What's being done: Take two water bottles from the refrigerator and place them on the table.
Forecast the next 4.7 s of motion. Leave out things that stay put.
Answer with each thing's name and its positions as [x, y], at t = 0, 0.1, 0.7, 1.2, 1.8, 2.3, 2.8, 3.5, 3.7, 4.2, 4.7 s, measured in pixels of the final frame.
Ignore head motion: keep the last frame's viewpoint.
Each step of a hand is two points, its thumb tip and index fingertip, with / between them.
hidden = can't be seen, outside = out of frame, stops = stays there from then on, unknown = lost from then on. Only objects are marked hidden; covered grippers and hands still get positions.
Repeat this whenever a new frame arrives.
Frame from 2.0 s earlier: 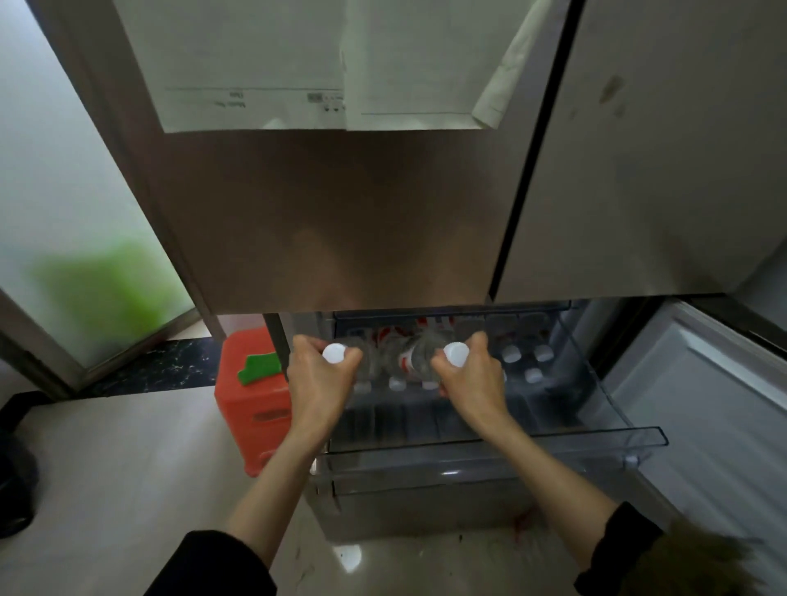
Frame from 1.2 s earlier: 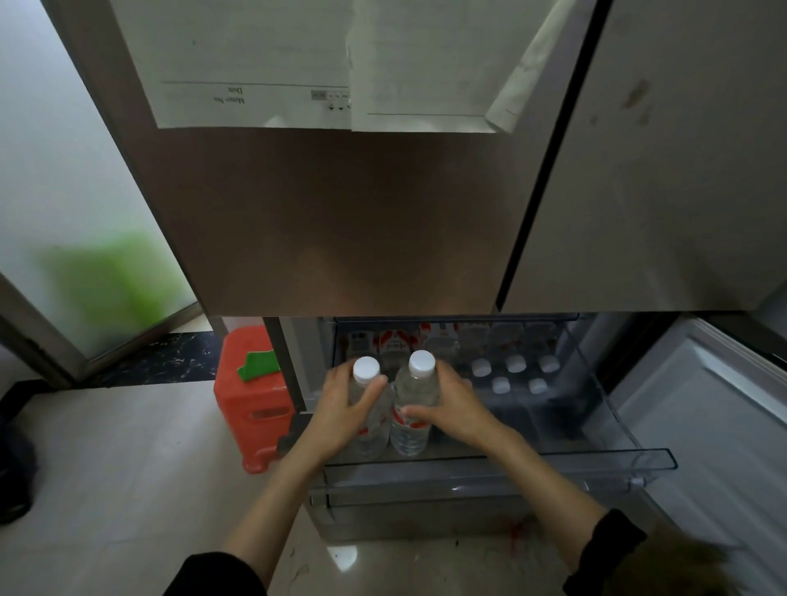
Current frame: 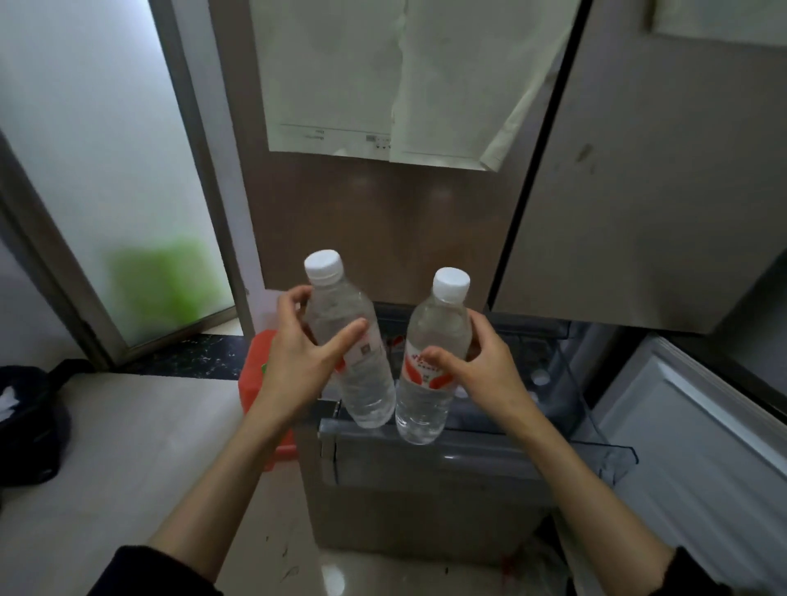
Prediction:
clear water bottle with white cap: [350, 344] [334, 364] outside hidden hidden hidden hidden hidden hidden hidden hidden
clear water bottle with white cap: [433, 359] [436, 401] outside hidden hidden hidden hidden hidden hidden hidden hidden
left hand: [364, 327]/[324, 284] [335, 336]/[301, 303] outside unknown
right hand: [427, 353]/[441, 310] [432, 368]/[435, 326] outside unknown

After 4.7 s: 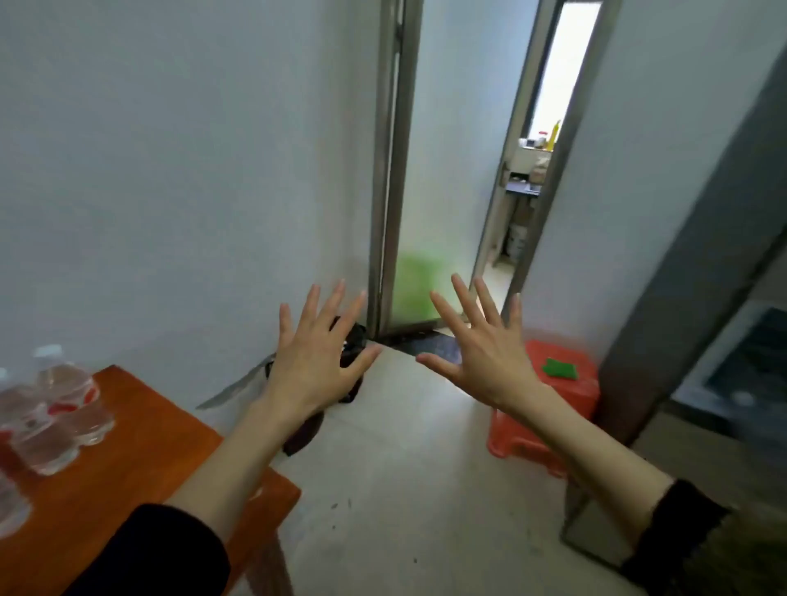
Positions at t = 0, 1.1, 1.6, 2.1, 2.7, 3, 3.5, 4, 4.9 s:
clear water bottle with white cap: hidden outside outside outside outside [770, 394] outside [786, 422] outside
left hand: [376, 342]/[360, 284] outside outside outside outside outside outside outside outside
right hand: [418, 352]/[432, 284] outside outside outside outside outside outside outside outside

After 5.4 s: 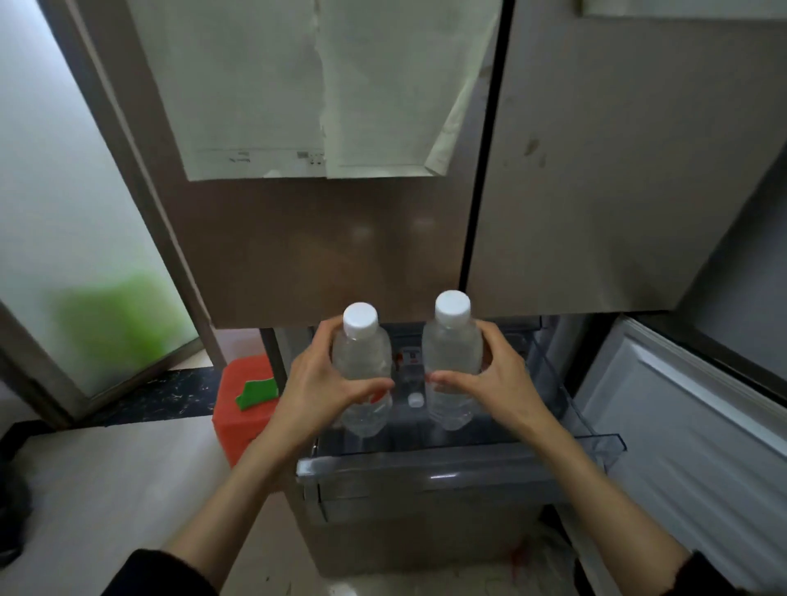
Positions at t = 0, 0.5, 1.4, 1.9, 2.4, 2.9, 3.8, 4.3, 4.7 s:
clear water bottle with white cap: [363, 371] outside hidden hidden hidden hidden hidden hidden hidden
clear water bottle with white cap: [451, 361] [392, 530] hidden hidden hidden hidden hidden hidden hidden
left hand: [397, 388]/[359, 320] [168, 558]/[134, 497] unknown
right hand: [426, 376]/[453, 322] [348, 487]/[360, 459] unknown

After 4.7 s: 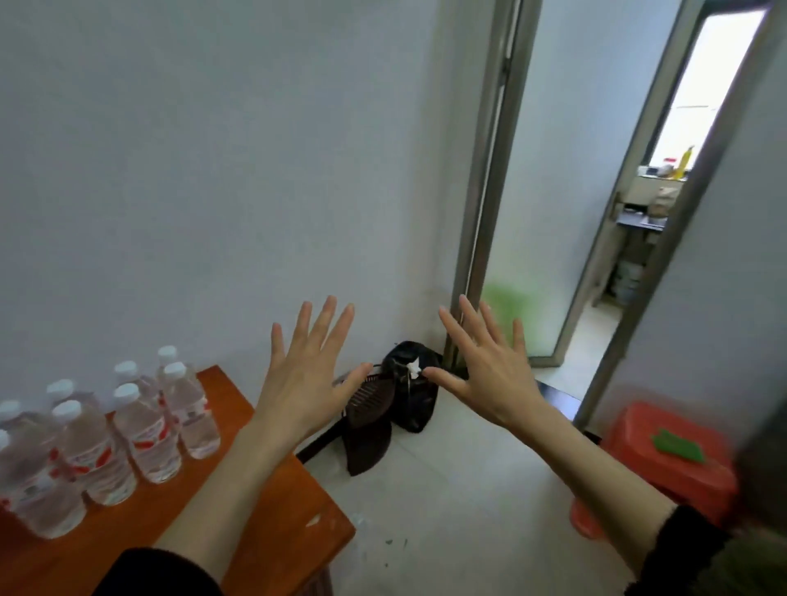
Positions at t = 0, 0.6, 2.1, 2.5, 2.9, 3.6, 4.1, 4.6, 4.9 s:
left hand: [367, 361]/[343, 300] outside outside outside outside outside outside outside outside
right hand: [424, 368]/[440, 304] outside outside outside outside outside outside outside outside

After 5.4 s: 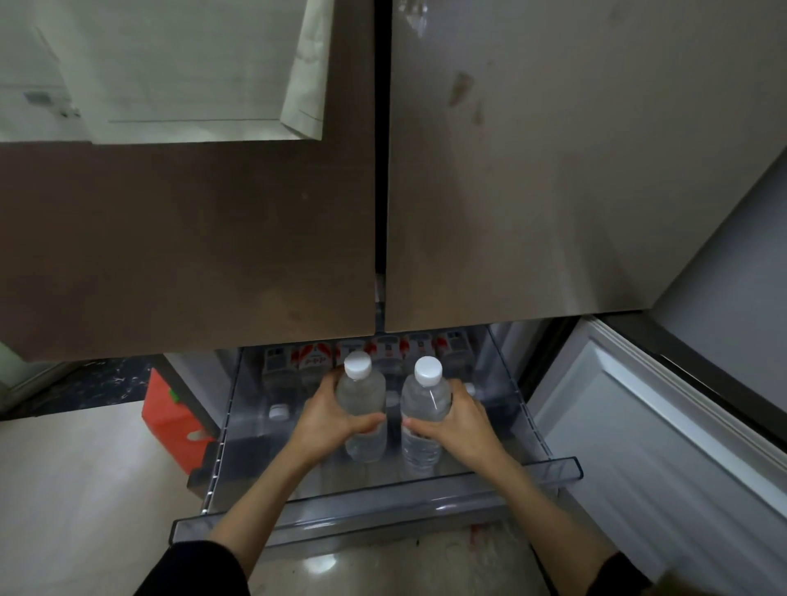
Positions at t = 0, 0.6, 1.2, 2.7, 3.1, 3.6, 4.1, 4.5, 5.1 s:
clear water bottle with white cap: [362, 407] [318, 416] outside hidden hidden hidden hidden hidden hidden
clear water bottle with white cap: [424, 414] [451, 397] outside hidden hidden hidden hidden hidden hidden
left hand: [386, 416]/[351, 369] [350, 399]/[275, 350] outside unknown
right hand: [402, 422]/[430, 386] [433, 392]/[462, 335] outside unknown

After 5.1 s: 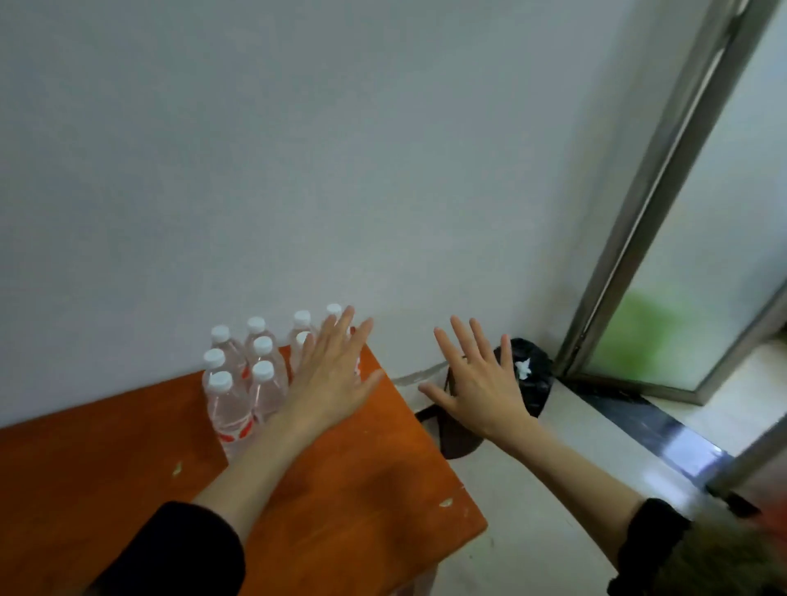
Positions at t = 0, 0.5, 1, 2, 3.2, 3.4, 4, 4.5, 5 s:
left hand: [383, 363]/[368, 309] [697, 532]/[693, 440] unknown
right hand: [417, 380]/[437, 322] outside unknown

